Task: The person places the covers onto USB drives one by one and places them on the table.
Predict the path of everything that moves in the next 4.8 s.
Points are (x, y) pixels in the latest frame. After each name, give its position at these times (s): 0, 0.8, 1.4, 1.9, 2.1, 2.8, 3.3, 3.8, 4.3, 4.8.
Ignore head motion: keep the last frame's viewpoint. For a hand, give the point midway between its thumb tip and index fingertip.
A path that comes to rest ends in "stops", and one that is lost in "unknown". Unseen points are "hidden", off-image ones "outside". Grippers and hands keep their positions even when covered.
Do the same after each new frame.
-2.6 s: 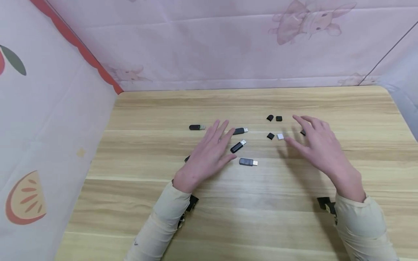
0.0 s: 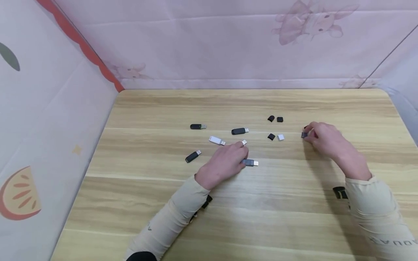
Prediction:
gray USB drive: (250, 162) (248, 155) (245, 153) (243, 149) stops
gray USB cap: (304, 135) (291, 141) (248, 158) (248, 158) (248, 158) (264, 157) (267, 158) (270, 160) stops
left hand: (241, 161) (242, 157) (239, 154) (236, 152) stops
right hand: (301, 134) (294, 137) (276, 150) (252, 159) (247, 160) (260, 160) (264, 156) (266, 161) stops

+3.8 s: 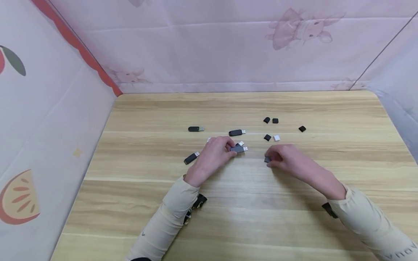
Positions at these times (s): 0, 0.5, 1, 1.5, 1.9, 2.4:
gray USB drive: (238, 149) (239, 150) (239, 151) (240, 151) (246, 154) (248, 157)
left hand: (233, 151) (233, 152) (233, 153) (234, 153) (239, 154) (239, 157)

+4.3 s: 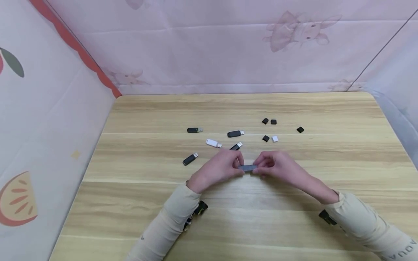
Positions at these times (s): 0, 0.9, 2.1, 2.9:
left hand: (241, 171) (241, 175) (228, 154) (229, 153)
right hand: (252, 170) (250, 175) (256, 163) (284, 135)

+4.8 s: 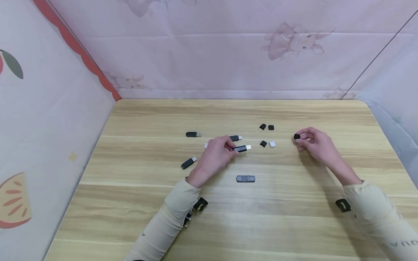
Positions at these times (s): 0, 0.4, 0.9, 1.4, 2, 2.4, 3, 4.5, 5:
glossy black USB drive: (242, 149) (242, 150) (244, 154) (246, 158) (246, 160) (246, 160) (245, 165) stops
glossy black USB cap: (297, 136) (287, 142) (269, 152) (259, 159) (255, 160) (255, 160) (253, 165) stops
left hand: (234, 152) (234, 153) (236, 156) (238, 160) (239, 162) (239, 163) (238, 166) (204, 145) (205, 147)
right hand: (293, 138) (284, 144) (267, 156) (258, 162) (253, 163) (252, 163) (250, 167) (249, 169) (259, 160)

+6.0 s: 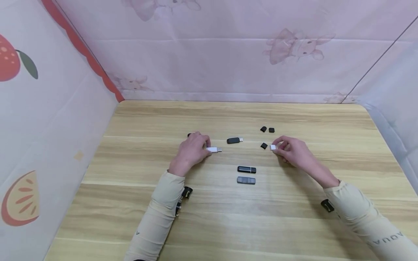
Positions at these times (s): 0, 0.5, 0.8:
white USB drive: (214, 149) (221, 146) (228, 146)
left hand: (208, 151) (214, 148) (221, 149)

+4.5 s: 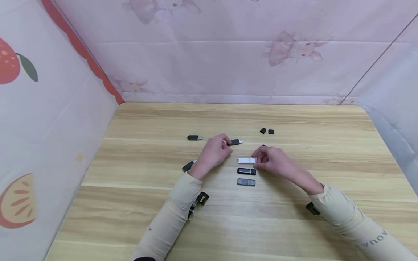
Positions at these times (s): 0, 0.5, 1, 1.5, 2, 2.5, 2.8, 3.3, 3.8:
matte black USB drive: (236, 142) (234, 142) (235, 142) (235, 142) (236, 140) (244, 144) (249, 144) stops
left hand: (229, 147) (228, 144) (228, 146) (228, 145) (229, 143) (237, 145) (241, 145) stops
right hand: (251, 163) (254, 159) (266, 148) (263, 147) (261, 149) (263, 145) (260, 147) (258, 147) (257, 147)

